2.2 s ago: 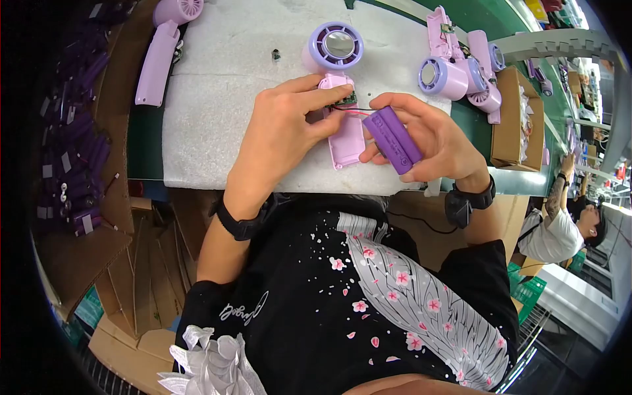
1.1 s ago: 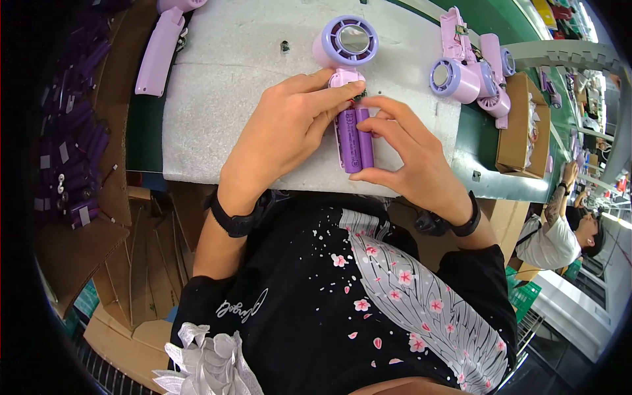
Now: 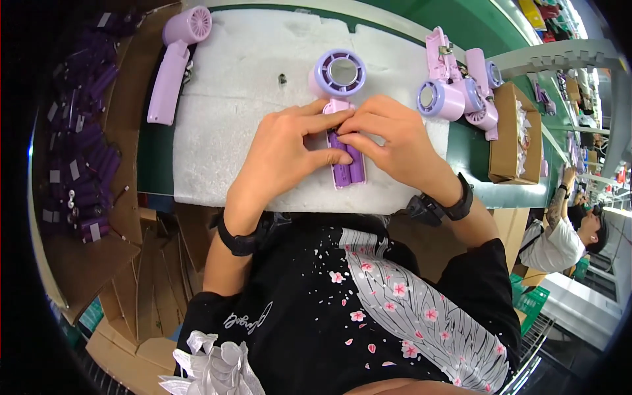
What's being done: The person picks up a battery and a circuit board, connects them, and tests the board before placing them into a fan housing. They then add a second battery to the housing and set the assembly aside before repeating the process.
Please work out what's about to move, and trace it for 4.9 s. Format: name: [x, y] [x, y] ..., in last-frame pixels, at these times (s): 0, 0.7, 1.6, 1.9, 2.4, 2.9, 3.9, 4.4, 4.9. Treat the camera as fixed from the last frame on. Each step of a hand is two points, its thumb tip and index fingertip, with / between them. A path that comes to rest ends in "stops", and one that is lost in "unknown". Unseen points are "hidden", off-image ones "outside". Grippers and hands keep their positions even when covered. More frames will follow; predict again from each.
pink handheld fan housing: [341, 111] [340, 105] outside stops
pink handheld fan housing: hidden hidden outside outside outside outside [350, 88] [319, 117] [319, 117]
pink handheld fan housing: [440, 77] [440, 77] [426, 78] [418, 73] [436, 85] [443, 91] stops
purple battery pack: [347, 161] [343, 155] outside stops
small green circuit board: hidden hidden hidden hidden hidden hidden [301, 121] [297, 135] [297, 135]
left hand: [344, 163]/[348, 111] [344, 151]/[348, 105] [322, 131]/[323, 114] [316, 133]/[317, 118] [326, 146]/[330, 130] [346, 157]/[348, 142] [298, 119]/[294, 111] [139, 150]/[121, 132] [131, 166]/[117, 144]
right hand: [350, 143]/[349, 129] [350, 182]/[346, 133] [421, 42]/[429, 40] [408, 42]/[404, 25] [441, 51]/[441, 46] outside [392, 50]/[345, 31] unknown

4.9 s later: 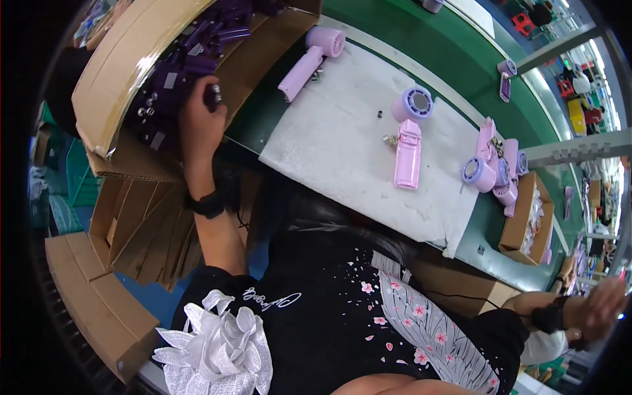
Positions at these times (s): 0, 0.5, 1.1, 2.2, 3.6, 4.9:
pink handheld fan housing: [410, 133] [410, 133] [410, 133] [402, 142] [398, 143] [402, 154]
purple battery pack: [212, 96] [443, 168] [417, 171] [402, 169] [417, 173] [422, 171]
small green circuit board: [390, 140] [390, 140] [384, 143] [380, 155] [380, 141] [386, 137]
left hand: [219, 105]/[215, 80] [392, 190]/[419, 190] [380, 152]/[383, 139] [368, 165]/[382, 152] [382, 161]/[384, 138] [380, 159]/[387, 148]

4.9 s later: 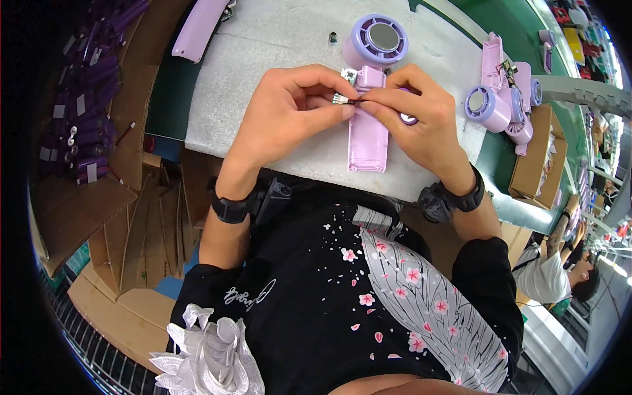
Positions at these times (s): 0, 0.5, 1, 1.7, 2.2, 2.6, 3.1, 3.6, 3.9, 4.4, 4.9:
purple battery pack: [408, 117] [416, 115] [413, 121] [407, 109] [410, 108] [409, 107] [420, 106] [420, 119] [417, 125] [420, 103] [427, 125]
small green circuit board: [346, 87] [350, 85] [349, 84] [373, 88] [376, 90] [376, 90] [380, 92] [377, 100] [374, 101] [379, 103] [377, 95]
left hand: [347, 111]/[354, 94] [347, 112]/[351, 74] [345, 110]/[350, 78] [347, 103]/[363, 75] [347, 102]/[360, 84] [344, 99]/[358, 82] [357, 110]/[372, 78] [357, 114]/[374, 81] [359, 104]/[375, 79] [355, 99]/[384, 84] [365, 110]/[383, 88]
right hand: [371, 107]/[369, 96] [376, 109]/[376, 99] [373, 111]/[373, 103] [373, 103]/[379, 73] [372, 104]/[375, 72] [370, 104]/[373, 72] [384, 98]/[388, 79] [387, 107]/[386, 88] [387, 107]/[384, 88] [389, 98]/[401, 83] [424, 132]/[417, 106]

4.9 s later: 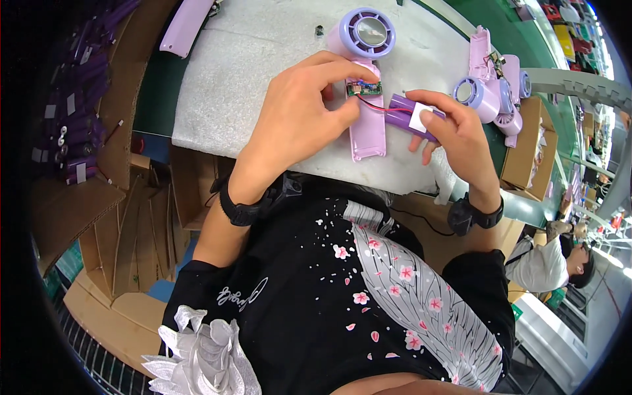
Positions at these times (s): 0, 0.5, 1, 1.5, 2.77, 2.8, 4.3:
pink handheld fan housing: [364, 81] [358, 75] [332, 73] [329, 67] [362, 73] [360, 75] [365, 72]
purple battery pack: [415, 118] [416, 103] [404, 102] [411, 100] [425, 137] [421, 141] [376, 119]
small green circuit board: [363, 88] [350, 87] [321, 84] [310, 75] [349, 83] [349, 84] [369, 87]
left hand: [351, 102]/[369, 81] [336, 101]/[350, 79] [312, 99]/[322, 77] [299, 90]/[311, 70] [333, 94]/[350, 72] [334, 95]/[351, 72] [344, 94]/[368, 75]
right hand: [411, 124]/[404, 98] [401, 122]/[403, 116] [372, 122]/[378, 116] [366, 116]/[369, 106] [385, 128]/[374, 77] [385, 135]/[373, 84] [375, 159]/[370, 108]

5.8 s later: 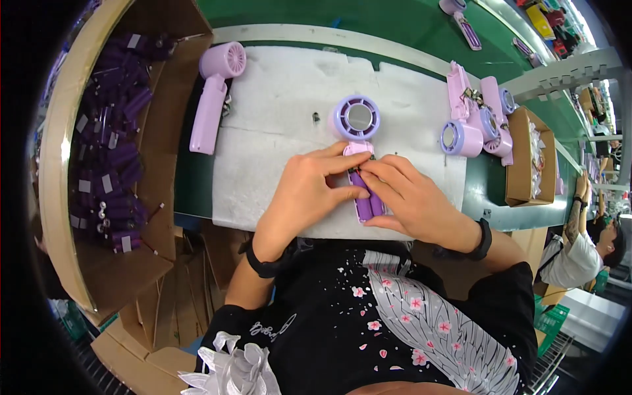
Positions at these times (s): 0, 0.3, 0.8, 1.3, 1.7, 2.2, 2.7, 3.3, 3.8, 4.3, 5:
pink handheld fan housing: [360, 154] [371, 117] outside outside outside outside hidden hidden hidden hidden hidden
pink handheld fan housing: [459, 114] [459, 114] [457, 109] [398, 139] [376, 152] stops
purple battery pack: [367, 196] [371, 154] outside outside outside outside hidden hidden hidden hidden hidden
purple battery pack: hidden hidden hidden hidden hidden hidden [142, 190] [413, 181] [392, 162] [396, 169] [390, 175]
left hand: [359, 194]/[365, 150] [354, 176]/[348, 127] [340, 158]/[340, 129] [294, 154]/[293, 138] [171, 195]/[159, 189] [163, 200]/[157, 198] [127, 194]/[129, 192] [384, 181]/[382, 159] [352, 172]/[343, 152] [364, 181]/[363, 151] [348, 175]/[362, 167]
right hand: [373, 222]/[366, 177] [368, 174]/[369, 126] [456, 98]/[467, 81] [405, 142]/[397, 140] [377, 163]/[370, 163] [413, 127]/[405, 128] [414, 128]/[406, 129] [387, 179]/[389, 147] [371, 161]/[376, 149] [375, 164]/[378, 158] [375, 172]/[377, 163]

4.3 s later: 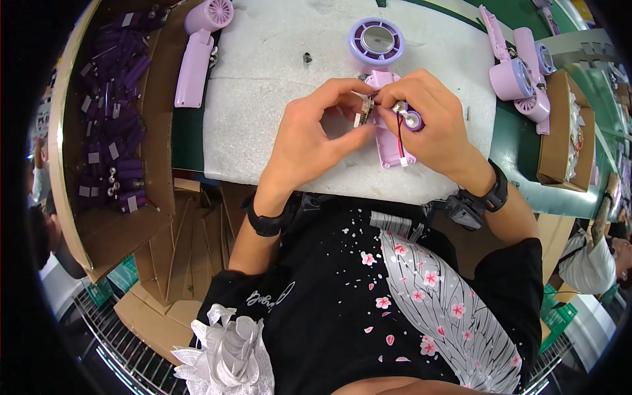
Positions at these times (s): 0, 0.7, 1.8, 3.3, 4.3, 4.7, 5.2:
pink handheld fan housing: [383, 89] [381, 92] [382, 105] stops
purple battery pack: [409, 117] [402, 123] [420, 95] [424, 128] [417, 121] stops
small green circuit board: [364, 111] [360, 98] [359, 109] [357, 109] [381, 106] [386, 107] [387, 105]
left hand: [371, 128]/[369, 95] [354, 122]/[369, 113] [373, 139]/[366, 122] [362, 134]/[364, 99] [359, 125]/[367, 96] [359, 123]/[370, 101] [361, 119]/[371, 101]
right hand: [386, 111]/[387, 102] [386, 120]/[385, 108] [383, 120]/[386, 106] [387, 128]/[384, 117] [385, 120]/[380, 87] stops

